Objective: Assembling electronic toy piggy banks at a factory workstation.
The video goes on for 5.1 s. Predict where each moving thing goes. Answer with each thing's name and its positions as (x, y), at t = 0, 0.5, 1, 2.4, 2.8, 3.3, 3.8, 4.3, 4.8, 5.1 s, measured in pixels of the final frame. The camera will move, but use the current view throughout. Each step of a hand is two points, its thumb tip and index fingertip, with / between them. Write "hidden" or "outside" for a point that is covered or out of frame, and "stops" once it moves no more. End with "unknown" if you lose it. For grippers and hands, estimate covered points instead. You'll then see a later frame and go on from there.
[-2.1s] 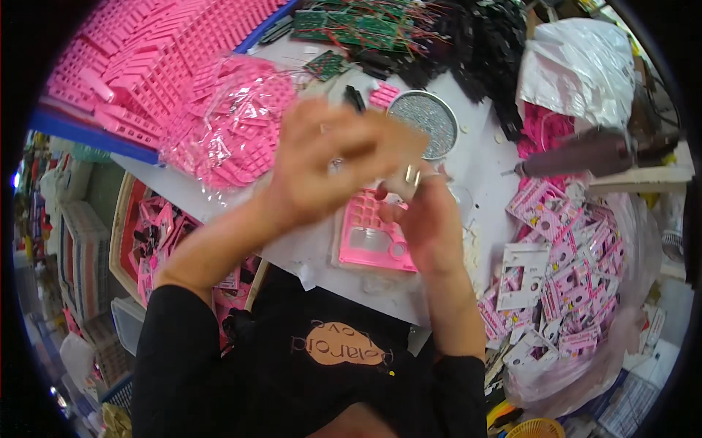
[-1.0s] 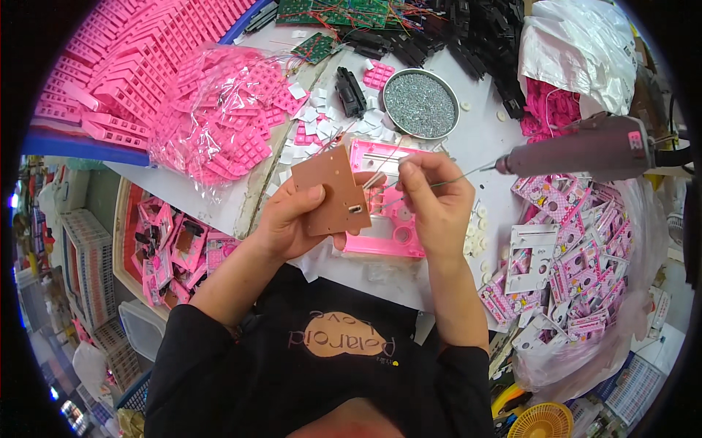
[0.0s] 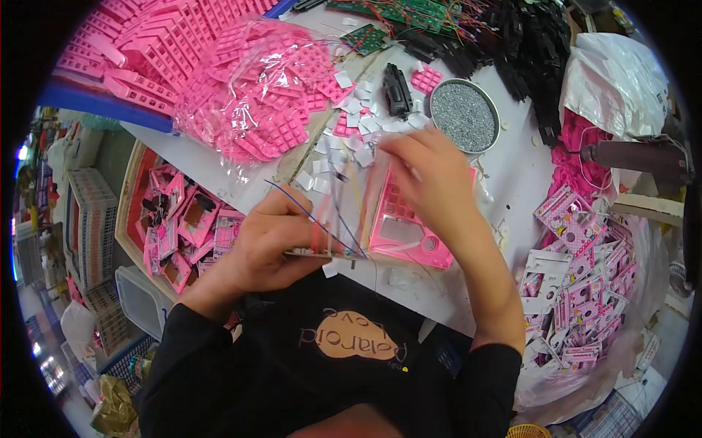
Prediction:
brown circuit board with wires: (326, 254) (275, 215) (300, 223) (391, 259) (411, 205) (409, 200) stops
pink button keypad: (348, 124) (349, 115) (368, 216) (400, 197) hidden hidden hidden hidden hidden hidden
gray electric screwdriver: (642, 159) (642, 159) (642, 159) (642, 159) (642, 159) (642, 159) (642, 159) (620, 184) (589, 166) (597, 219)
left hand: (325, 257)/(328, 246) (272, 221)/(269, 202) (301, 224)/(301, 201) (387, 273)/(394, 258) (369, 268)/(383, 232) (378, 248)/(393, 214) (373, 258)/(384, 218) (466, 120)/(464, 118) (474, 98)/(468, 97) (416, 183)/(414, 175)
right hand: (396, 165)/(391, 152) (359, 105)/(364, 98) (387, 215)/(388, 196) (413, 266)/(401, 238) (421, 196)/(418, 182) (425, 181)/(434, 145) (412, 240)/(412, 201) (617, 171)/(624, 136) (547, 151)/(555, 115) (507, 258)/(556, 250)

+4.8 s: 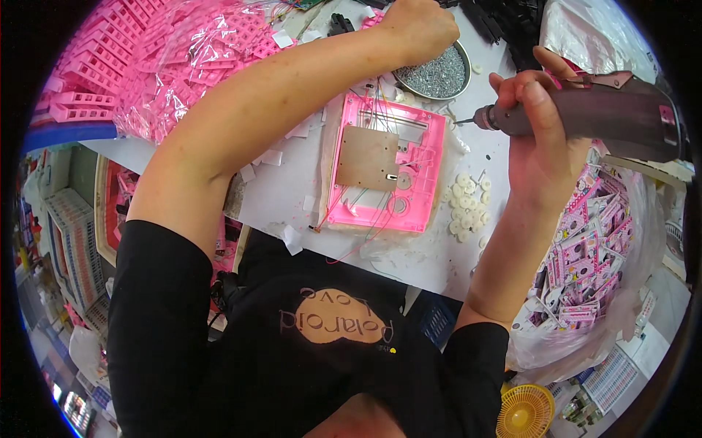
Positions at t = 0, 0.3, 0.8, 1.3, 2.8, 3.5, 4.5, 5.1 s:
gray electric screwdriver: (587, 113) (603, 178) (603, 178) (603, 178) (501, 214) (538, 239) (504, 208) (551, 228)
left hand: (440, 42)/(433, 41) (375, 140)/(372, 131) (352, 180)/(357, 174) (351, 181)/(359, 170) (338, 195)/(331, 195) (363, 199)/(365, 193) (431, 65)/(426, 66) (375, 183)/(378, 176)
right hand: (533, 91)/(540, 52) (490, 223)/(553, 216) (381, 219)/(376, 209) (639, 119)/(647, 104) (382, 189)/(414, 153) (436, 242)/(473, 184) (389, 174)/(407, 166) (454, 202)/(486, 151)

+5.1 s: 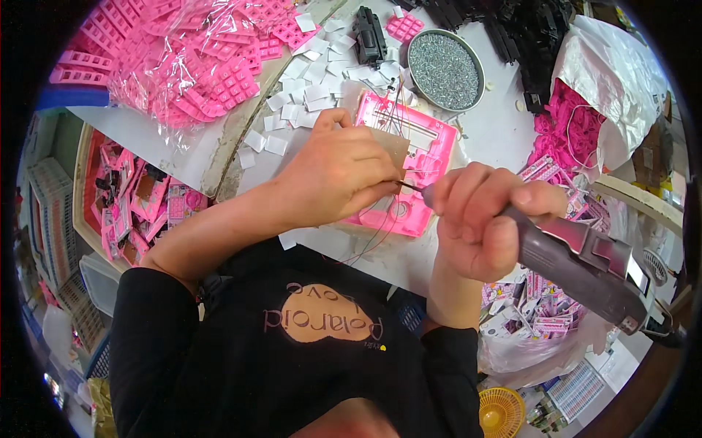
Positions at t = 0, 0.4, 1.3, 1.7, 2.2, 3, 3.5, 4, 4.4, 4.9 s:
gray electric screwdriver: (554, 254) (559, 241) (521, 194) (521, 214) (503, 202) (545, 216) (605, 231) (523, 151) (501, 133) (498, 119)
left hand: (384, 185)/(390, 180) (393, 186)/(399, 176) (447, 59)/(439, 57) (409, 102)/(404, 93) (459, 180)/(520, 110) (506, 229)/(598, 182) (540, 191)/(617, 141) (352, 197)/(356, 172) (353, 211)/(363, 181) (354, 218)/(365, 196)
right hand: (486, 225)/(518, 182) (508, 218)/(531, 180) (423, 143)/(451, 130) (434, 176)/(459, 152) (400, 165)/(419, 150) (451, 160)/(477, 145) (475, 129)/(501, 117) (409, 109)/(438, 88) (387, 103)/(412, 85) (377, 110)/(403, 85)

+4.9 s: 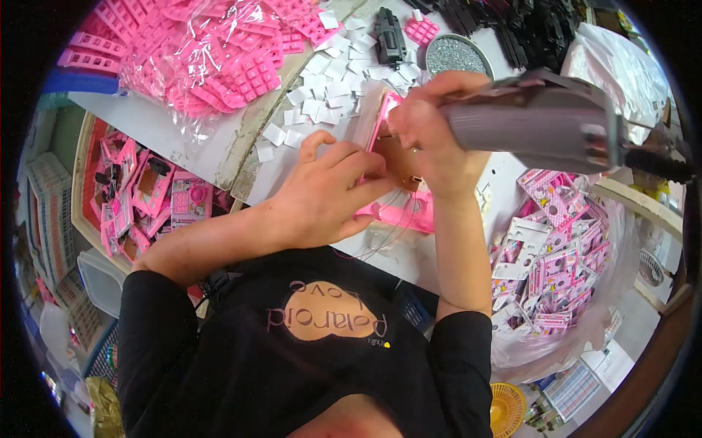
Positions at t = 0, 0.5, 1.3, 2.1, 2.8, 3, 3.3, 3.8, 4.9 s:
gray electric screwdriver: (518, 124) (639, 195) stops
left hand: (370, 213)/(382, 192) (378, 180)/(378, 171) (386, 179)/(402, 158) (391, 178)/(394, 174) (386, 178)/(391, 175) (382, 176)/(381, 170) (381, 183)/(386, 169) (373, 193)/(386, 173) (340, 188)/(351, 183)
right hand: (406, 109)/(430, 87) (416, 176)/(414, 158) (403, 178)/(406, 178) (408, 185)/(410, 168) (398, 185)/(406, 174) (394, 187)/(402, 178) (387, 205)/(390, 191) (384, 209)/(381, 192) (378, 214)/(381, 187)

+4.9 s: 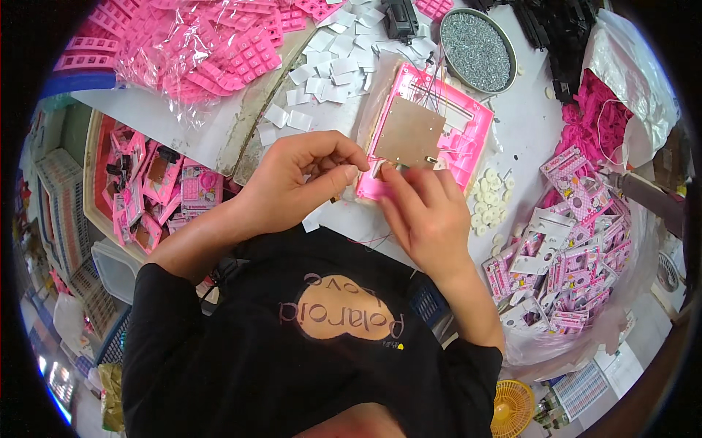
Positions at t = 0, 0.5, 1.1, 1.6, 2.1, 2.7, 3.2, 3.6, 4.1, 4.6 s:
left hand: (349, 174)/(360, 169) (355, 171)/(375, 159) (414, 186)/(432, 185) (443, 193)/(477, 172) (392, 215)/(414, 208) (389, 227)/(426, 214) (403, 210)/(428, 203) (429, 99)/(426, 78) (441, 94)/(448, 88) (442, 114)/(445, 112)
right hand: (391, 202)/(394, 173) (385, 208)/(384, 183) (406, 235)/(415, 222) (418, 232)/(428, 221) (433, 220)/(440, 212) (442, 232)/(443, 205) (433, 100)/(446, 103) (458, 103)/(454, 109) (466, 118)/(470, 100) (461, 128)/(466, 128)

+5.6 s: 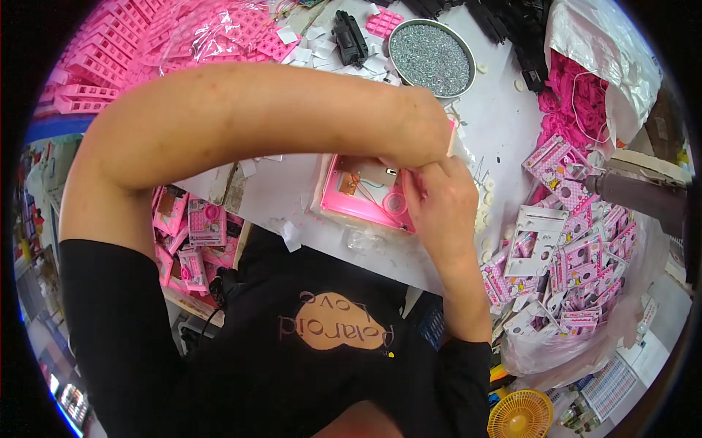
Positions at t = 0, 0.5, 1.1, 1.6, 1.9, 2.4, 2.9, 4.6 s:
left hand: (400, 150)/(398, 144) (407, 135)/(405, 129) (405, 138)/(404, 136) (404, 135)/(407, 131) (407, 136)/(413, 131) (418, 138)/(425, 132) (401, 127)/(403, 120) (396, 113)/(397, 103)
right hand: (408, 172)/(414, 167) (425, 155)/(430, 148) (420, 154)/(424, 148) (422, 171)/(418, 152) (422, 175)/(417, 152) (415, 170)/(414, 144) (418, 172)/(417, 146) (417, 158)/(418, 144)

